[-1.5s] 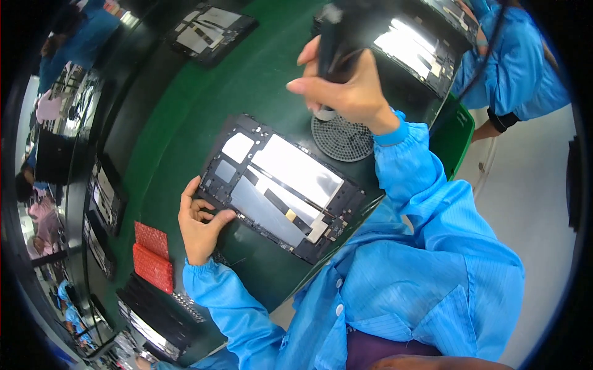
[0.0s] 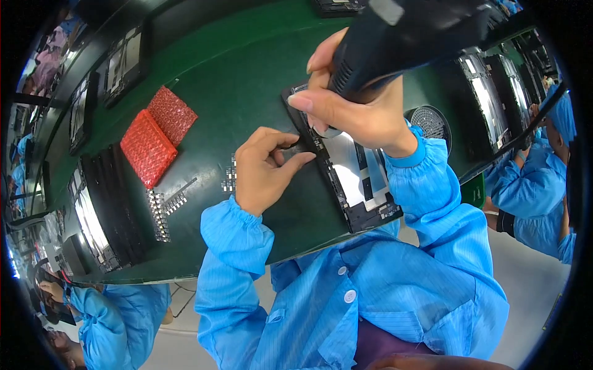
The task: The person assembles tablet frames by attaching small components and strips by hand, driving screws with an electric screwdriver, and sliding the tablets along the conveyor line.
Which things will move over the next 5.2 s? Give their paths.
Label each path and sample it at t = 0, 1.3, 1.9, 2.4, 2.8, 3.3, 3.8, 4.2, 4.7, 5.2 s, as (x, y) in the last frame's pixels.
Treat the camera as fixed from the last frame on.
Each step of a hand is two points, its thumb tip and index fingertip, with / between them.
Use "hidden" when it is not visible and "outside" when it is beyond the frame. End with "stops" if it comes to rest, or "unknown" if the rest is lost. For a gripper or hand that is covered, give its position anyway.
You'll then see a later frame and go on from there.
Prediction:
black electric screwdriver: (389, 51) (398, 43) (423, 90) (430, 101) (488, 96) (502, 96) (494, 97) (501, 94) (484, 83) (479, 76)
black and silver tablet frame: (347, 162) (333, 148) (190, 31) (122, 69) stops
black and silver tablet frame: (338, 6) (338, 6) (338, 6) outside (331, 90) (331, 90) (331, 90) (331, 90) (323, 97) (357, 137)
left hand: (310, 157)/(298, 139) (365, 216)/(365, 196) (223, 53)/(221, 36) (280, 23)/outside (330, 163)/(325, 131) (226, 180)/(217, 163) (234, 195)/(217, 170) (225, 181)/(215, 174) (280, 35)/(269, 35) (310, 70)/(303, 70)
right hand: (299, 100)/(313, 62) (310, 93)/(330, 55) (375, 129)/(379, 48) (386, 140)/(386, 92) (468, 100)/(461, 60) (463, 102)/(463, 66) (471, 94)/(466, 61) (467, 100)/(470, 67) (448, 81)/(460, 72) (445, 80)/(453, 73)

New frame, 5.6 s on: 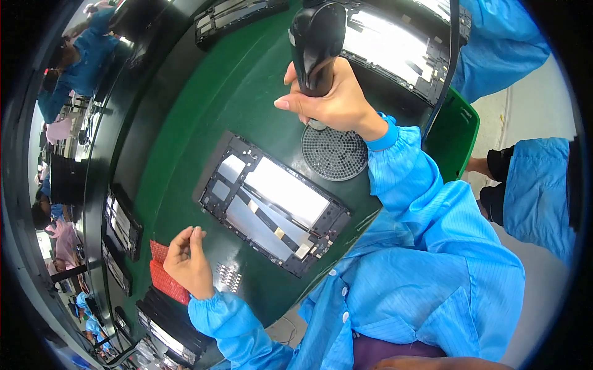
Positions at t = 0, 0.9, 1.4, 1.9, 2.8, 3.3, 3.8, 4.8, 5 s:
black electric screwdriver: (316, 51) (338, 51) (209, 165) (177, 201) (177, 218) (329, 67) (302, 74) (163, 201) (163, 199)
left hand: (197, 231)/(192, 229) (228, 251)/(225, 250) (236, 223)/(235, 222) (234, 221)/(235, 221) (229, 220)/(231, 218) (231, 229)/(229, 230) (229, 230)/(228, 232) (220, 206)/(204, 190) (221, 205)/(206, 188)
right hand: (281, 106)/(289, 84) (286, 104)/(291, 75) (199, 218)/(180, 187) (186, 257)/(175, 231) (188, 263)/(179, 236) (280, 123)/(281, 93) (271, 130)/(273, 104) (173, 243)/(161, 223) (174, 241)/(163, 221)

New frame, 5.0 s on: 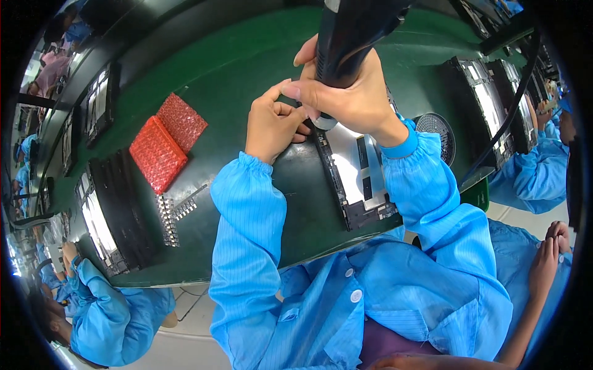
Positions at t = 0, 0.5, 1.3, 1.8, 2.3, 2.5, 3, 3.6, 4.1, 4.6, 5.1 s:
black electric screwdriver: (350, 44) (354, 51) (526, 107) (480, 62) (477, 71) (476, 68) (484, 70) (482, 66) (491, 71) (488, 71) (480, 65)
round perforated screw tray: (433, 138) (433, 138) (433, 138) (421, 152) (380, 127) (379, 109) (378, 77) (359, 127) (397, 149) stops
black and silver tablet frame: (354, 157) (354, 157) (208, 32) (195, 28) stops
left hand: (306, 111)/(295, 87) (291, 124)/(289, 112) (200, 80)/(197, 70) (410, 183)/(440, 138) (394, 145)/(396, 90) (396, 130)/(396, 76) (400, 91)/(396, 43) (399, 134)/(383, 98) (416, 135)/(416, 129) (400, 119)/(394, 106) (391, 89)/(371, 88)
right hand: (288, 90)/(300, 61) (290, 106)/(304, 84) (450, 99)/(473, 65) (459, 66)/(470, 60) (462, 72)/(466, 60) (454, 78)/(457, 61) (459, 69)/(471, 55) (466, 68)/(475, 61) (476, 70)/(482, 67) (472, 71)/(480, 67) (463, 67)/(472, 66)

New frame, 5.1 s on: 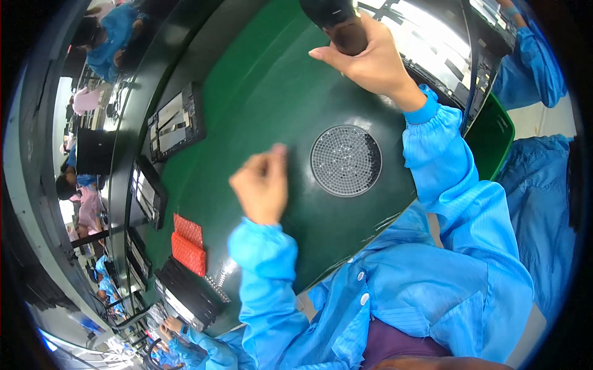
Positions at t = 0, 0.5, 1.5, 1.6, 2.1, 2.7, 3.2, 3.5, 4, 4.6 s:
black electric screwdriver: (338, 20) (321, 25) (307, 115) (306, 113) (305, 118) (307, 126) (302, 136) (296, 140) (241, 215) (161, 220)
black and silver tablet frame: (175, 123) (160, 137) (254, 200) (255, 199) (260, 203) (261, 213) stops
left hand: (275, 146)/(266, 152) (172, 156)/(155, 148) (289, 247)/(263, 231) (288, 246)/(263, 230) (294, 253)/(271, 237) (292, 253)/(267, 239) (289, 256)/(264, 243) (292, 259)/(263, 244) (237, 257)/(226, 247) (224, 244)/(221, 240)
right hand: (316, 54)/(329, 35) (309, 48)/(314, 27) (279, 170)/(273, 143) (277, 172)/(274, 144) (274, 180)/(271, 151) (274, 186)/(270, 158) (270, 191)/(266, 164) (270, 191)/(263, 164) (233, 230)/(216, 201) (174, 249)/(162, 231)

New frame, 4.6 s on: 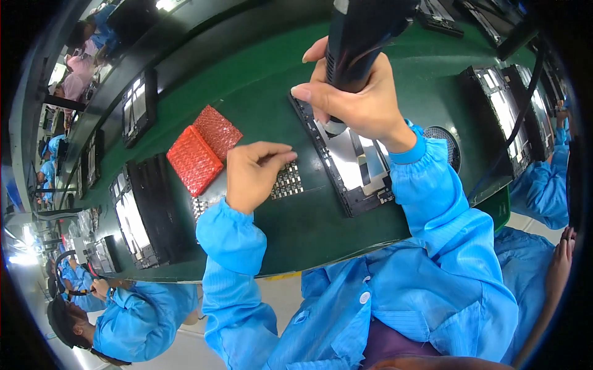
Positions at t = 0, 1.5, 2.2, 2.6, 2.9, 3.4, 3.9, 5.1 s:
black electric screwdriver: (359, 44) (324, 62) (302, 54) (498, 98) (479, 100) (464, 91) (468, 87) (360, 78)
left hand: (288, 157)/(285, 152) (310, 131)/(308, 127) (312, 115)/(304, 92) (311, 147)/(292, 99) (316, 154)/(300, 102) (317, 153)/(301, 100) (328, 151)/(314, 106) (290, 136)/(288, 122)
right hand: (299, 94)/(307, 60) (278, 107)/(284, 79) (274, 114)/(277, 60) (440, 102)/(459, 69) (436, 110)/(450, 83) (427, 110)/(442, 89) (402, 99)/(419, 53) (308, 129)/(314, 95)

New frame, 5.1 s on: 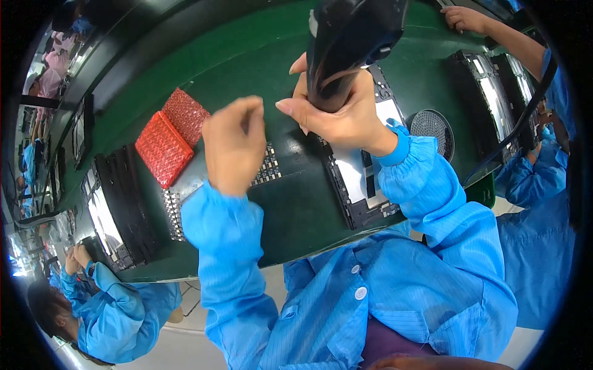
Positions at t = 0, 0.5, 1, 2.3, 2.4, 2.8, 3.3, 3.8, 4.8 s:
black electric screwdriver: (347, 51) (345, 55) (483, 48) (500, 90) (498, 92) (498, 89) (475, 83) (462, 77) (359, 8)
black and silver tablet frame: (359, 153) (358, 152) (314, 97) (197, 26) stops
black and silver tablet frame: (406, 0) (406, 0) (406, 0) (340, 112) (341, 117) (341, 117) (341, 117) (350, 117) (343, 128)
left hand: (267, 117)/(264, 102) (370, 228)/(374, 210) (328, 174)/(325, 151) (344, 189)/(345, 157) (310, 184)/(308, 160) (257, 166)/(247, 152) (257, 161)/(251, 160) (350, 172)/(351, 171) (305, 104)/(303, 104)
right hand: (287, 107)/(294, 70) (285, 119)/(296, 84) (379, 77)/(397, 16) (467, 100)/(468, 45) (469, 99)/(468, 45) (454, 98)/(463, 55) (431, 93)/(446, 69) (423, 95)/(435, 76) (289, 58)/(299, 13)

